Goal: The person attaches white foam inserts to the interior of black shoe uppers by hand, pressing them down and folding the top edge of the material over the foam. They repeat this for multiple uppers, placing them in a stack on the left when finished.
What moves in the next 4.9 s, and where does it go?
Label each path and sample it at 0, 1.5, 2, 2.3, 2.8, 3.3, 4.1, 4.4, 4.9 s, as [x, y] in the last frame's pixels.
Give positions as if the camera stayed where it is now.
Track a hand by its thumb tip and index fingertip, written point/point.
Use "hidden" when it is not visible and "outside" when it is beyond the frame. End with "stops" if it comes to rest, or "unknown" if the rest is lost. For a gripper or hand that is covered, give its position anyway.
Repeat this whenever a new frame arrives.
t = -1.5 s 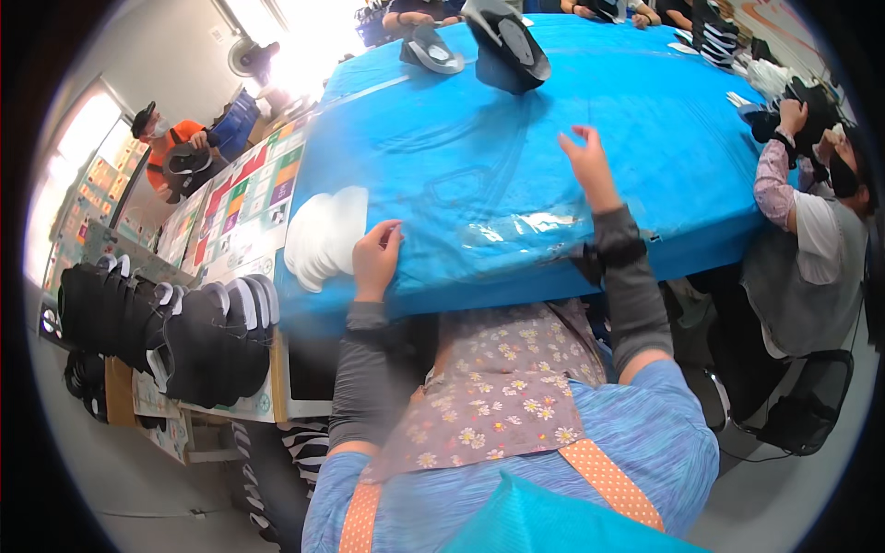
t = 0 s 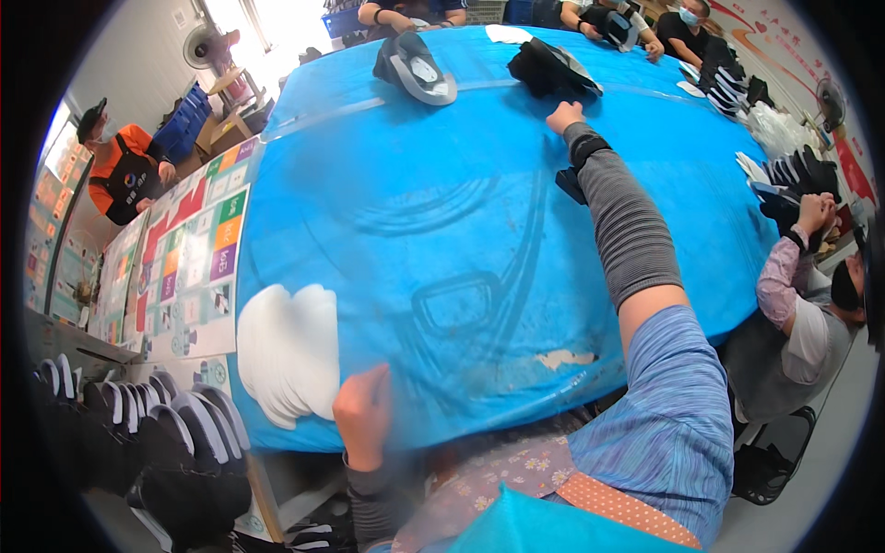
black shoe upper with grey lining: [553, 71] [477, 351] [470, 403] [484, 405] [484, 405] [484, 405] [484, 405] [484, 405] [417, 367]
white foam insert: hidden hidden [268, 353] [268, 348] [220, 387] [441, 503] [444, 513] [449, 497] [550, 428]
left hand: [385, 377]/[383, 371] [369, 354]/[361, 342] [325, 367]/[300, 359] [309, 368]/[279, 358] [237, 429]/[220, 419] [329, 496]/[352, 463] [438, 510]/[432, 507] [453, 490]/[442, 488] [366, 390]/[317, 336]
right hand: [546, 117]/[559, 109] [474, 411]/[470, 377] [475, 463]/[459, 443] [475, 475]/[458, 463] [498, 479]/[487, 480] [508, 454]/[490, 468] [448, 550]/[448, 459] [447, 523]/[460, 454] [525, 454]/[568, 360]

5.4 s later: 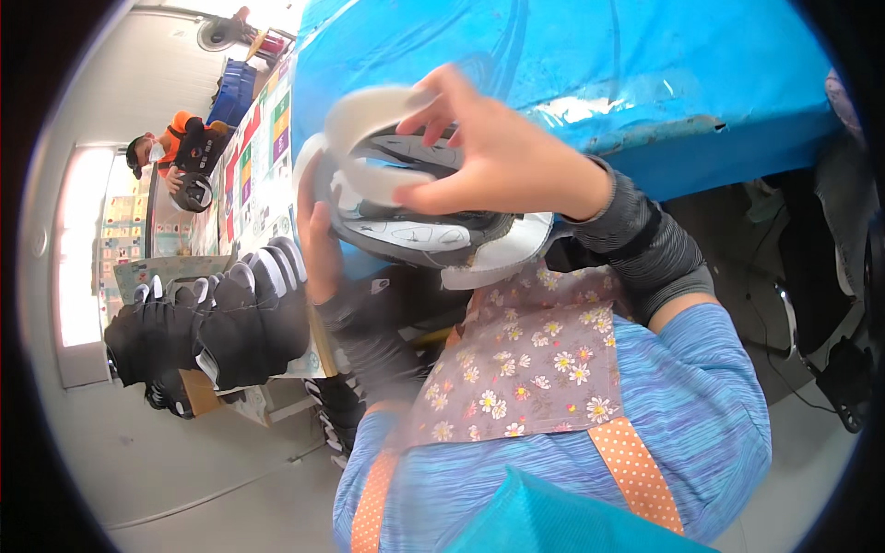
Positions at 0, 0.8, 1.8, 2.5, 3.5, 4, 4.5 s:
black shoe upper with grey lining: [431, 214] [436, 205] [439, 204] [439, 206] [440, 209] [443, 209] [446, 196]
white foam insert: [366, 138] [360, 185] [362, 185] [362, 187] [364, 188] [364, 187] [369, 165]
left hand: [321, 197]/[317, 158] [308, 229]/[327, 180] [308, 235]/[328, 170] [348, 188]/[331, 185] [347, 181]/[328, 182] [349, 175]/[338, 182] [352, 169]/[335, 172]
right hand: [409, 204]/[417, 104] [392, 240]/[410, 174] [391, 238]/[405, 172] [389, 240]/[402, 175] [389, 246]/[393, 169] [387, 246]/[392, 175] [392, 250]/[387, 229]

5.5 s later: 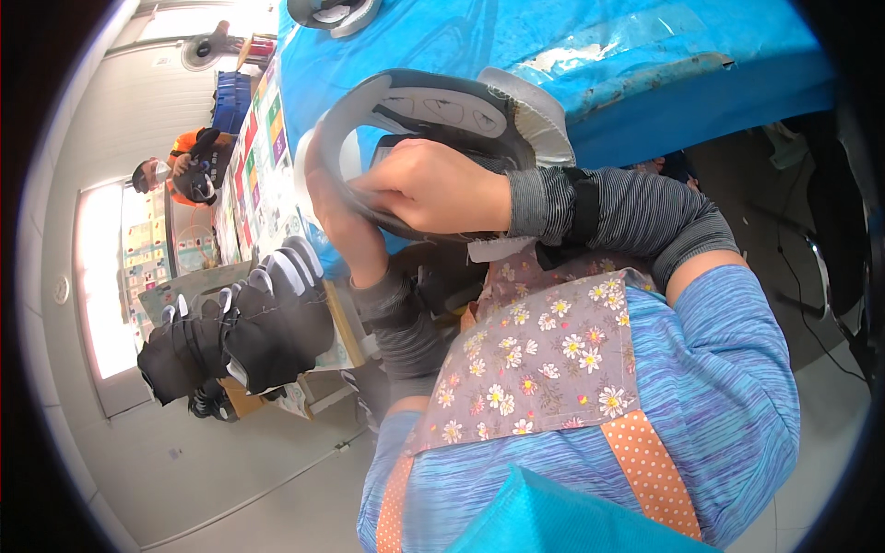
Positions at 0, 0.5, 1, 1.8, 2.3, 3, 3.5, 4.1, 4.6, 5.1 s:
black shoe upper with grey lining: [440, 152] [442, 150] [448, 151] [471, 163] [480, 169] [479, 166] [478, 166] [479, 164] [479, 162] [473, 158]
left hand: [309, 174]/[319, 131] [313, 177]/[317, 137] [317, 179]/[320, 139] [338, 155]/[333, 134] [380, 138]/[367, 143] [397, 153]/[338, 149] [389, 157]/[332, 161] [392, 148]/[315, 153] [391, 154]/[329, 152] [394, 135]/[338, 124]
right hand: [376, 207]/[363, 200] [377, 209]/[362, 206] [399, 211]/[371, 210] [407, 79]/[406, 72] [429, 87]/[424, 72] [438, 82]/[426, 72] [437, 87]/[438, 79] [440, 82]/[427, 73] [436, 88]/[434, 76] [418, 84]/[408, 80]

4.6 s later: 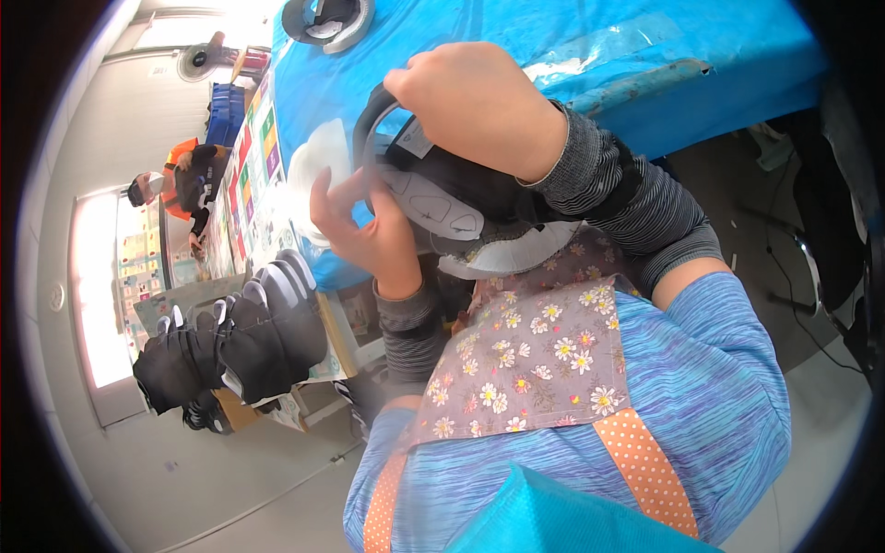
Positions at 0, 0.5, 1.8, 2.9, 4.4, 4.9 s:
black shoe upper with grey lining: [462, 177] [456, 174] [468, 157] stops
left hand: [379, 171]/[320, 170] [381, 153]/[328, 143] [396, 151]/[357, 124] [398, 155]/[369, 131] [395, 151]/[386, 140] [416, 151]/[369, 142]
right hand: [420, 107]/[418, 96] [403, 104]/[393, 101] [476, 63]/[475, 54] [486, 64]/[495, 55] [457, 68]/[451, 65] [469, 84]/[454, 47]

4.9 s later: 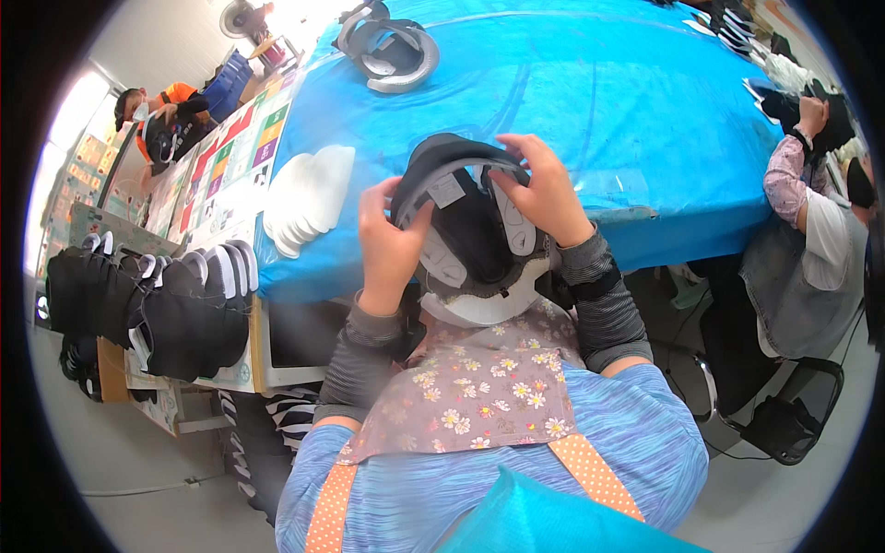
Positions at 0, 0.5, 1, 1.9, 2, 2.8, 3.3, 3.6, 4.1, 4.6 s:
black shoe upper with grey lining: [467, 225] [466, 226] [471, 230] [468, 230] [466, 230] [415, 199] [399, 209] [391, 221] [409, 247] [411, 249]
left hand: [428, 204]/[397, 178] [419, 208]/[396, 200] [419, 210]/[408, 189] [399, 205]/[391, 184] [397, 205]/[388, 183] [392, 214]/[394, 201] [416, 209]/[347, 180] [337, 212]/[318, 176] [350, 234]/[377, 202] [353, 241]/[344, 194]
right hand: [497, 172]/[502, 142] [492, 182]/[495, 147] [492, 187]/[503, 159] [480, 197]/[479, 162] [480, 202]/[477, 163] [439, 237]/[432, 167] [436, 218]/[418, 166] [483, 144]/[446, 144] [472, 185]/[440, 200] [505, 200]/[508, 224]

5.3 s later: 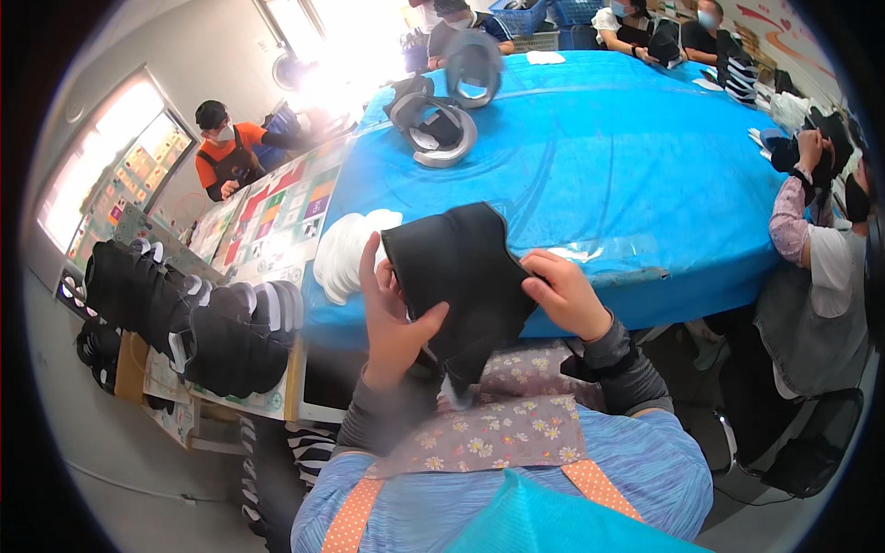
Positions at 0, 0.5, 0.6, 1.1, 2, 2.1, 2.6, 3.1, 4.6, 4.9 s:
black shoe upper with grey lining: [456, 283] [460, 296] [437, 292] [228, 221] [191, 362] [192, 358] [192, 348] [207, 334] [221, 336] [221, 336]
black shoe upper with grey lining: [437, 131] [437, 131] [437, 131] [437, 131] [437, 131] [437, 131] [437, 131] [437, 131] [452, 132] [551, 130]
left hand: [448, 307]/[378, 234] [469, 346]/[416, 313] [462, 350]/[417, 333] [226, 344]/[174, 392] [228, 359]/[205, 357] [232, 361]/[208, 359] [147, 353]/[138, 328] [167, 336]/[162, 312] [396, 299]/[405, 289] [393, 301]/[404, 291]
right hand: [518, 285]/[524, 275] [513, 240]/[505, 251] [495, 252]/[488, 251] [225, 211]/[223, 171] [162, 375]/[164, 354] [171, 371]/[174, 350] [187, 338]/[164, 314] [198, 330]/[188, 307] [490, 142]/[489, 149] [608, 135]/[606, 141]

